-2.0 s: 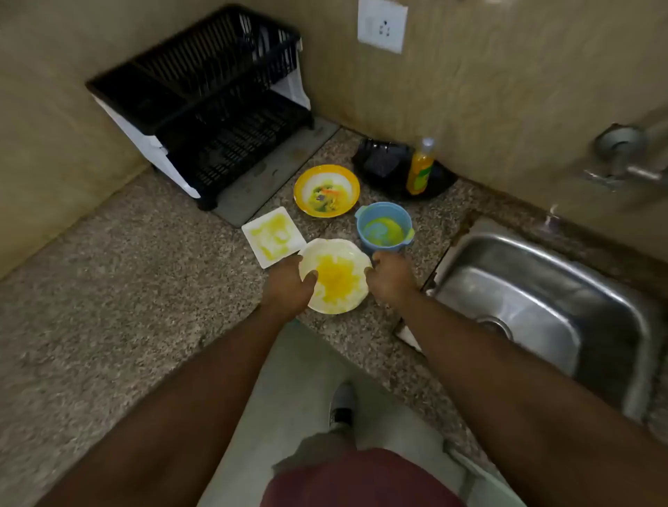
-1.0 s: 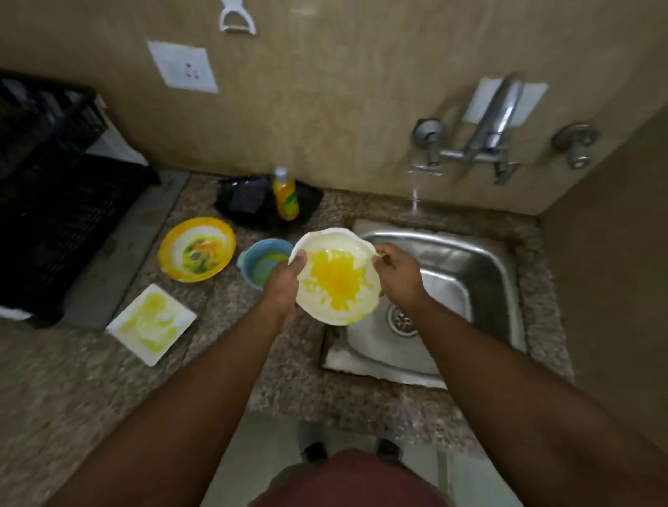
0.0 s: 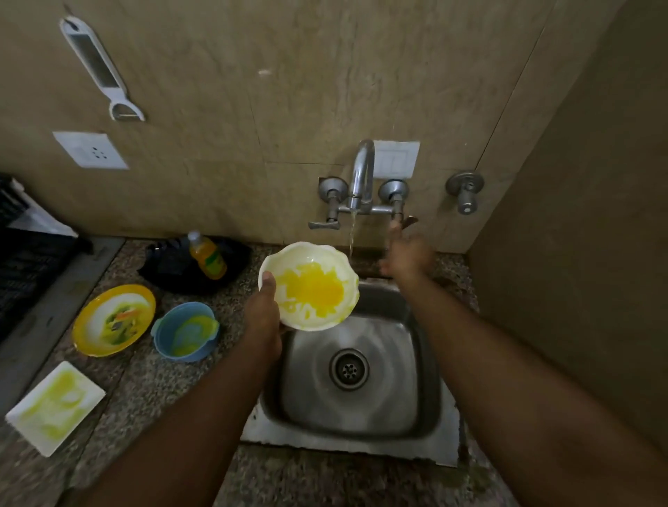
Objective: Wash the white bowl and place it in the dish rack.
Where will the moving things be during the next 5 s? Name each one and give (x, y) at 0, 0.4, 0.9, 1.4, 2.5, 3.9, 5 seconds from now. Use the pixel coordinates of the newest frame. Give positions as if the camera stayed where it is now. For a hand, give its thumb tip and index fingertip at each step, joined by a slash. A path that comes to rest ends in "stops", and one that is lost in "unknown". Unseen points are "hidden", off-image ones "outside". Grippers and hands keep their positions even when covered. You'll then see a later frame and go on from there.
white scalloped bowl: (309, 285) (296, 278) (295, 271) (297, 269) (308, 271) (309, 276) (306, 269)
left hand: (271, 273)/(281, 283) (259, 275)/(274, 281) (261, 272)/(272, 275) (264, 273)/(276, 275) (265, 267)/(277, 275) (270, 269)/(278, 276) (280, 256)/(287, 262)
right hand: (393, 214)/(388, 247) (339, 252)/(333, 264) (342, 263)/(329, 259) (346, 256)/(334, 261) (348, 247)/(337, 250) (350, 257)/(346, 262) (349, 255)/(345, 270)

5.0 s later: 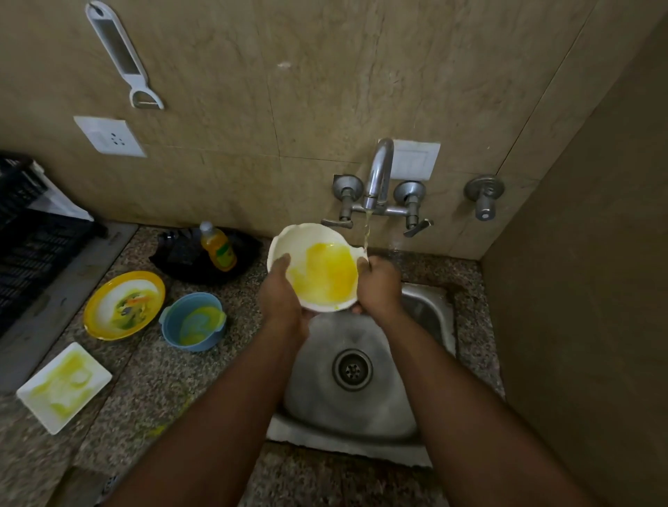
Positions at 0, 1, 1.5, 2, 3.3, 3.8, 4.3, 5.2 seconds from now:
white scalloped bowl: (316, 268) (318, 277) (309, 277) (321, 266) (321, 279) (325, 297) (342, 314) (359, 317)
left hand: (291, 253)/(297, 258) (288, 284)/(283, 285) (285, 295)/(284, 300) (321, 291)/(313, 282) (313, 308)/(308, 303) (310, 317)/(301, 306) (332, 324)/(322, 309) (379, 339)/(375, 309)
right hand: (361, 256)/(355, 270) (358, 281)/(360, 257) (349, 283)/(344, 281) (367, 254)/(355, 259) (332, 308)/(348, 281) (332, 316)/(338, 295) (367, 313)/(342, 285) (388, 313)/(382, 303)

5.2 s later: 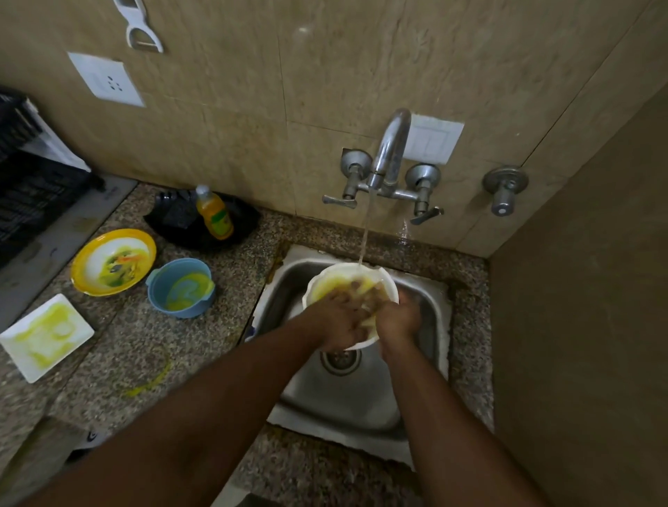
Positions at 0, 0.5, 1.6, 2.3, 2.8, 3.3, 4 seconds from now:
white scalloped bowl: (352, 303) (356, 306) (352, 295) (338, 312) (357, 304) (354, 290) (359, 289)
left hand: (369, 329)/(369, 296) (377, 335)/(374, 298) (383, 337)/(382, 309) (367, 348)/(370, 335) (371, 333)/(356, 295) (363, 318)/(338, 284) (357, 315)/(334, 281)
right hand: (382, 302)/(378, 291) (386, 296)/(386, 286) (377, 303)/(380, 292) (370, 313)/(371, 305) (389, 305)/(394, 295) (385, 296)/(393, 279) (384, 311)/(399, 286)

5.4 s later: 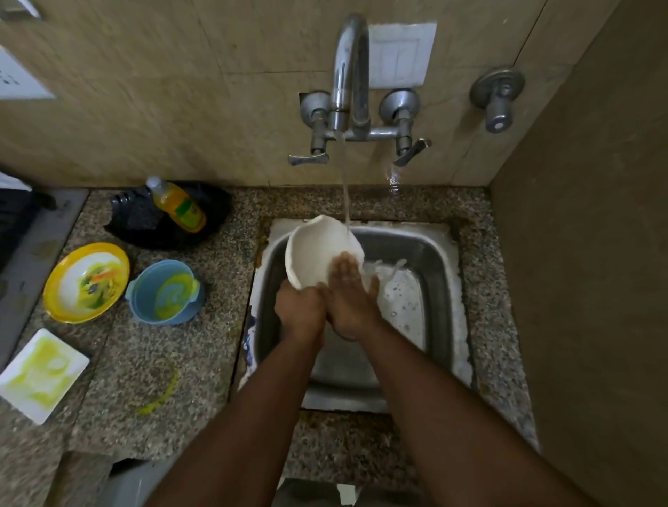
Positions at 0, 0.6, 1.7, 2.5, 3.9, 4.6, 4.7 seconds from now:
white scalloped bowl: (325, 257) (326, 255) (361, 275) (351, 234) (346, 268) (382, 277) (384, 273)
left hand: (321, 288)/(309, 276) (318, 285)/(305, 279) (389, 295)/(353, 260) (324, 269)/(323, 249) (311, 264)/(308, 244) (371, 230)/(355, 248) (364, 234)/(358, 246)
right hand: (324, 285)/(339, 260) (324, 280)/(349, 247) (395, 261)/(393, 242) (381, 224)/(385, 214) (363, 248)/(363, 263) (417, 267)/(418, 248) (422, 259)/(420, 239)

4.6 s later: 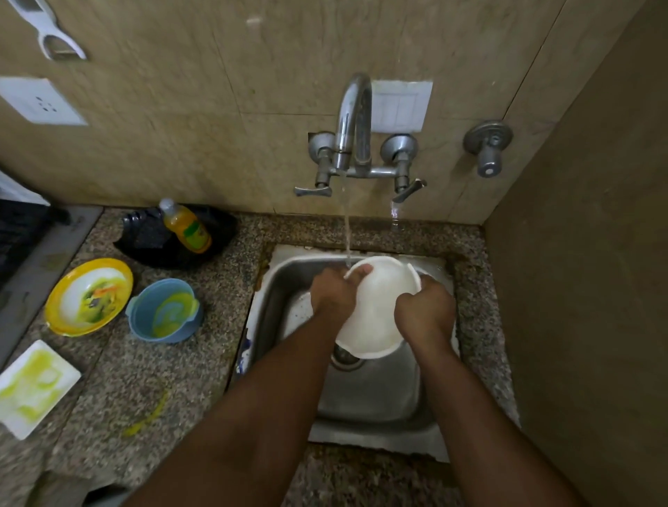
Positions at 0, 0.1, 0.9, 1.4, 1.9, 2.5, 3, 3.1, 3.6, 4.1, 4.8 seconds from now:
white scalloped bowl: (377, 306) (379, 303) (367, 254) (327, 272) (330, 268) (331, 282) (355, 284) (359, 283) (353, 275) (354, 294) (334, 275)
left hand: (368, 260)/(352, 277) (361, 263)/(356, 275) (368, 293)/(360, 265) (293, 265)/(300, 276) (306, 273)/(304, 274) (316, 297)/(312, 280) (328, 267)/(322, 284) (330, 248)/(334, 276) (317, 257)/(326, 260) (331, 246)/(339, 247) (317, 229)/(330, 249)
right hand: (410, 298)/(413, 280) (416, 291)/(415, 272) (398, 257)/(410, 243) (313, 293)/(315, 273) (318, 288)/(340, 260) (366, 294)/(379, 244) (388, 266)/(381, 250) (390, 264)/(377, 239) (386, 303)/(371, 258) (348, 237)/(342, 230) (338, 229)/(331, 214)

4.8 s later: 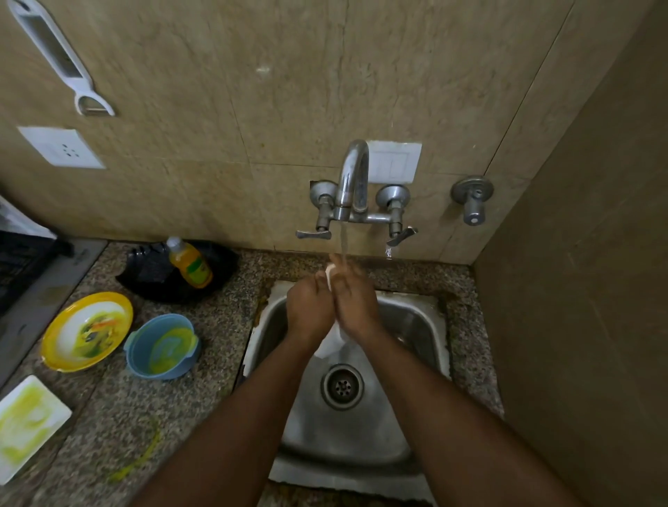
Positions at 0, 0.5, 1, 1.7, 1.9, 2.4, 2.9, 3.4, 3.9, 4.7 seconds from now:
left hand: (318, 270)/(329, 289) (309, 276)/(325, 290) (306, 270)/(322, 291) (322, 268)/(321, 297) (312, 269)/(326, 284) (305, 271)/(323, 288) (305, 278)/(319, 301) (326, 276)/(333, 301) (306, 270)/(317, 299) (302, 277)/(318, 303)
right hand: (337, 270)/(330, 255) (322, 272)/(313, 266) (327, 269)/(318, 255) (331, 251)/(334, 272) (320, 265)/(312, 259) (327, 266)/(315, 259) (328, 263)/(314, 270) (331, 250)/(339, 278) (341, 254)/(340, 271) (348, 257)/(348, 268)

